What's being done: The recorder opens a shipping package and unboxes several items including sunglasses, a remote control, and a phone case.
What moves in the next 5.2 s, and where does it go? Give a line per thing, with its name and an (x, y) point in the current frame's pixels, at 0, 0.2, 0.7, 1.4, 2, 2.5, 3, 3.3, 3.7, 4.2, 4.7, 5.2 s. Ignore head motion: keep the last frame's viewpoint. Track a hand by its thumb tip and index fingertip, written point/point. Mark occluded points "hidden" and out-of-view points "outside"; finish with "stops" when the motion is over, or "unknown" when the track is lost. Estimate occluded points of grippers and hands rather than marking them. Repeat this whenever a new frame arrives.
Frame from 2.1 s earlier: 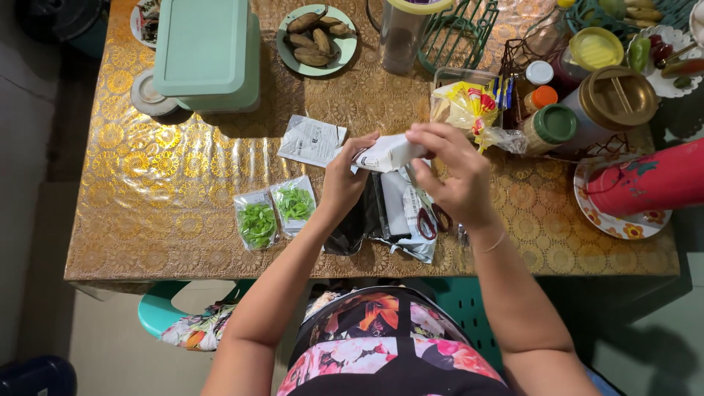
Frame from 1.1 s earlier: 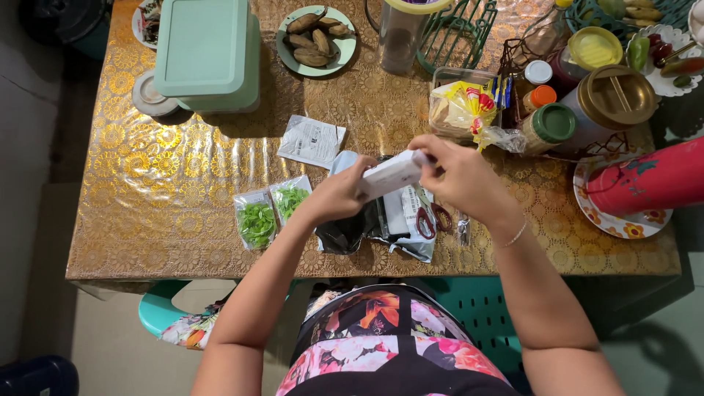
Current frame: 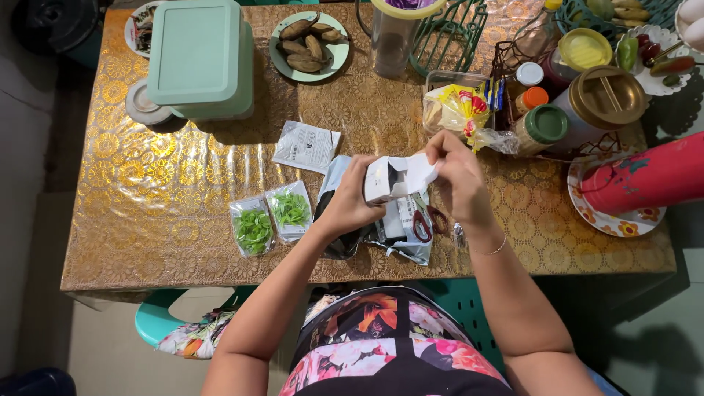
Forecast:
long white cardboard box: (385, 181) (381, 181) (373, 179) (331, 175) (321, 173) (285, 166) (278, 167) (283, 157) (274, 143) (302, 148) stops
black remote control: hidden hidden hidden hidden hidden (363, 156) (364, 157) (372, 148) (407, 130) (360, 134) (335, 142) (340, 177)
clear plastic sleeve: hidden hidden hidden hidden hidden (376, 162) (373, 165) (381, 155) (415, 134) (360, 131) (332, 139) (342, 172)
white paper slip: hidden hidden hidden hidden hidden (383, 168) (378, 171) (381, 162) (415, 144) hidden hidden hidden
left hand: (382, 206)/(378, 160) (379, 209)/(378, 161) (372, 200)/(373, 158) (351, 181)/(358, 152) (340, 179)/(353, 150) (304, 171)/(311, 145) (298, 176)/(305, 145) (300, 167)/(306, 136) (284, 155)/(295, 120) (319, 156)/(321, 129) (316, 133)/(335, 114) (339, 153)/(353, 151)
right hand: (437, 166)/(435, 165) (406, 177)/(423, 170) (402, 187)/(400, 181) (399, 184)/(400, 167) (388, 172)/(383, 167) (431, 156)/(429, 158) (401, 165)/(406, 154) (412, 155)/(418, 143) (452, 140)/(459, 130) (398, 163)/(409, 143) (360, 185)/(363, 179) (370, 137)/(379, 109)

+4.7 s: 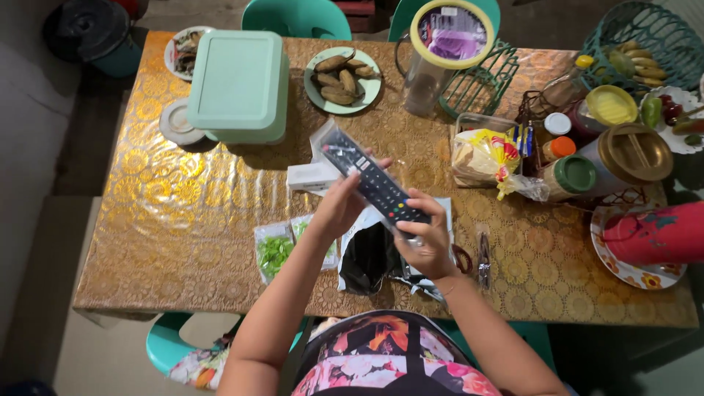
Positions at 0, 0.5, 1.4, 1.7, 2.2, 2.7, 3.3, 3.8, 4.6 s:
black remote control: (375, 185) (374, 217) (392, 238) (400, 226) (394, 234) (397, 234) (402, 230) (401, 231) (417, 236)
clear plastic sleeve: (372, 181) (376, 212) (396, 230) (404, 219) (398, 227) (399, 226) (403, 221) (402, 223) (421, 226)
left hand: (358, 176)/(374, 154) (376, 194)/(387, 191) (389, 206)/(409, 221) (396, 201)/(399, 193) (403, 194)/(403, 200) (400, 206)/(392, 207) (392, 212)/(379, 214) (395, 212)/(385, 209) (414, 238)/(416, 225)
right hand: (396, 229)/(404, 225) (412, 183)/(423, 157) (436, 177)/(436, 178) (427, 185)/(430, 187) (411, 206)/(414, 205) (411, 202)/(412, 206) (413, 199)/(424, 203) (420, 213)/(410, 206) (468, 174)/(458, 166)

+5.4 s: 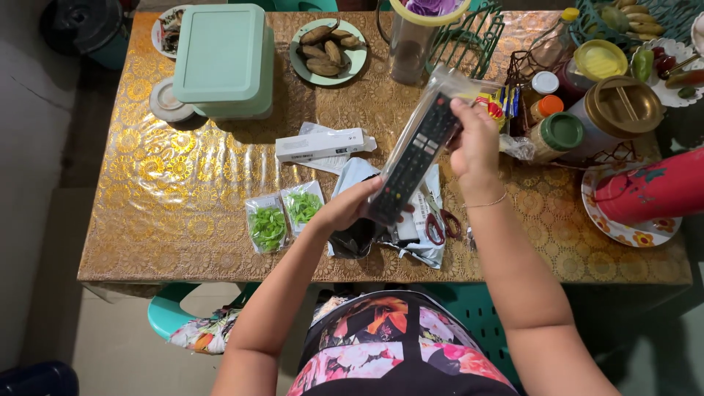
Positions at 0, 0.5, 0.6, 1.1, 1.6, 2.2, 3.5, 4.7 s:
black remote control: (415, 160) (394, 133) (379, 142) (326, 143) (324, 143) (334, 141) (366, 148) (425, 226)
clear plastic sleeve: (421, 147) (403, 126) (394, 132) (336, 143) (334, 145) (340, 142) (326, 138) (331, 137)
left hand: (380, 180)/(406, 181) (344, 165)/(346, 161) (348, 158)/(346, 140) (312, 128)/(308, 120) (307, 125)/(308, 113) (322, 127)/(324, 107) (287, 124)/(300, 110) (317, 119)/(311, 98)
right hand: (455, 102)/(453, 98) (457, 114)/(491, 87) (440, 123)/(470, 103) (407, 152)/(407, 146) (409, 164)/(406, 159) (402, 169)/(398, 164) (442, 166)/(430, 164) (464, 175)/(450, 178)

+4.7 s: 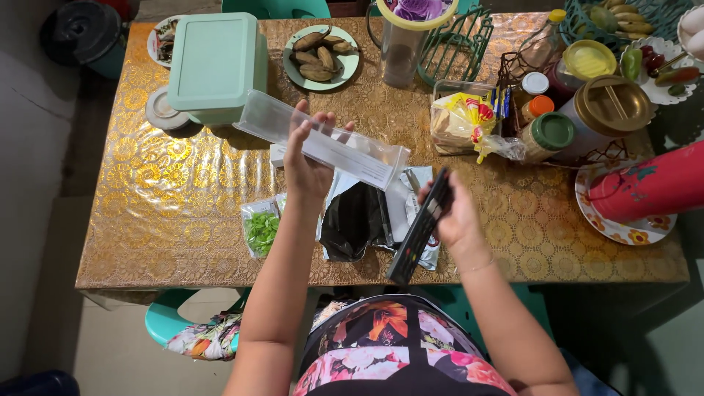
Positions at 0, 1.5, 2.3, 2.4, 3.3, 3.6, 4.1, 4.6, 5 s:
black remote control: (421, 227) (386, 195) (371, 171) (371, 170) (388, 171) (380, 184) (366, 183) (373, 192) (353, 173)
clear plastic sleeve: (322, 140) (300, 119) (275, 107) (274, 105) (214, 110) (238, 121) (268, 114) (303, 86) (275, 106)
white paper slip: (343, 157) (318, 136) (298, 126) (298, 122) (328, 146) (318, 164) stops
left hand: (308, 123)/(303, 102) (330, 134)/(336, 117) (306, 122)/(313, 107) (305, 120)/(313, 106) (237, 116)/(240, 103) (255, 120)/(261, 111) (292, 119)/(300, 112) (334, 136)/(332, 121) (319, 134)/(316, 124)
right hand: (458, 174)/(444, 178) (366, 182)/(365, 155) (351, 165)/(344, 138) (350, 165)/(342, 140) (366, 158)/(360, 142) (362, 152)/(365, 152) (339, 158)/(345, 146) (341, 172)/(342, 158) (353, 199)/(356, 158)

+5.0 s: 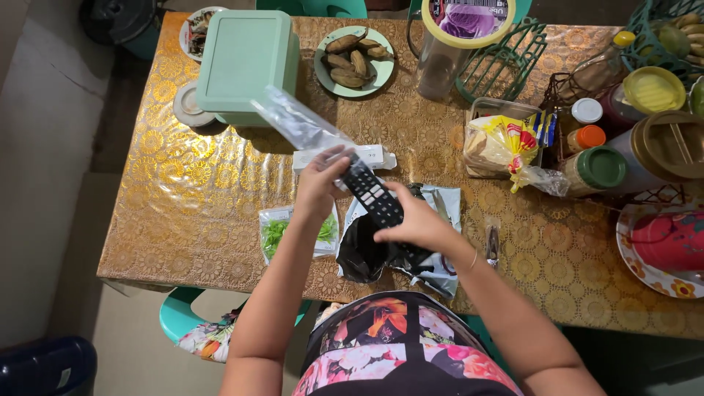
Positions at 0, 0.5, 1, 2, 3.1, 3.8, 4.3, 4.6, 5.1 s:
black remote control: (381, 206) (444, 175) (456, 167) (440, 168) (383, 169) (384, 160) (392, 162) (392, 158) (380, 157)
clear plastic sleeve: (304, 126) (352, 166) (419, 257) (435, 271) (396, 264) (412, 269) (413, 273) (410, 262) (386, 261)
black battery cover: hidden (442, 224) (433, 218) (431, 229) (389, 224) (471, 207) (458, 212) (434, 221) (393, 235)
left hand: (347, 159)/(345, 146) (343, 184)/(331, 155) (420, 226)/(409, 217) (421, 233)/(429, 214) (364, 184)/(407, 185) (353, 173)/(417, 176) (356, 176)/(426, 180) (363, 175)/(421, 176) (357, 175)/(413, 173)
right hand: (379, 235)/(385, 189) (468, 174)/(412, 167) (484, 169)/(426, 154) (471, 170)/(423, 167) (390, 252)/(391, 202) (494, 220)/(477, 196) (476, 236)/(469, 197) (448, 242)/(439, 207) (386, 252)/(391, 225)

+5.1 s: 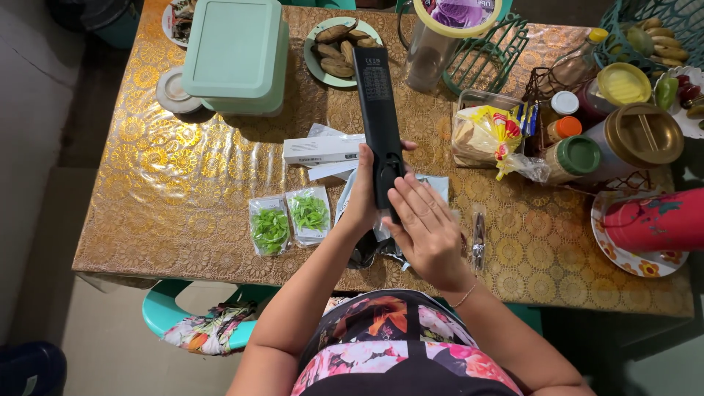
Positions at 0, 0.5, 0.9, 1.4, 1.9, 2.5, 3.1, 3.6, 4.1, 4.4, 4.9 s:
black remote control: (380, 130) (379, 132) (380, 132) (386, 135) (399, 138) (397, 164) (446, 149) (424, 164) (416, 165) stops
clear plastic sleeve: (384, 229) (383, 232) (381, 231) (382, 231) (398, 228) (397, 232) (380, 214) (362, 147) (374, 152) (376, 161) (362, 136)
black battery cover: (394, 199) (389, 187) (383, 185) (382, 188) (395, 194) (410, 204) hidden hidden hidden hidden hidden
left hand: (358, 145)/(409, 147) (356, 150)/(407, 150) (355, 148)/(407, 153) (365, 150)/(403, 165) (391, 161)/(407, 166) (390, 172)/(398, 177) (360, 216)/(359, 202) (355, 188)/(359, 173) (376, 189)/(376, 182) (379, 189)/(381, 188) (373, 182)/(365, 181)
right hand: (387, 216)/(392, 189) (385, 216)/(388, 193) (387, 219)/(384, 192) (386, 216)/(385, 191) (411, 179)/(413, 144) (407, 190)/(401, 156) (466, 162)/(425, 143) (400, 192)/(401, 168) (387, 184)/(398, 168) (390, 185)/(398, 174) (390, 184)/(401, 173)

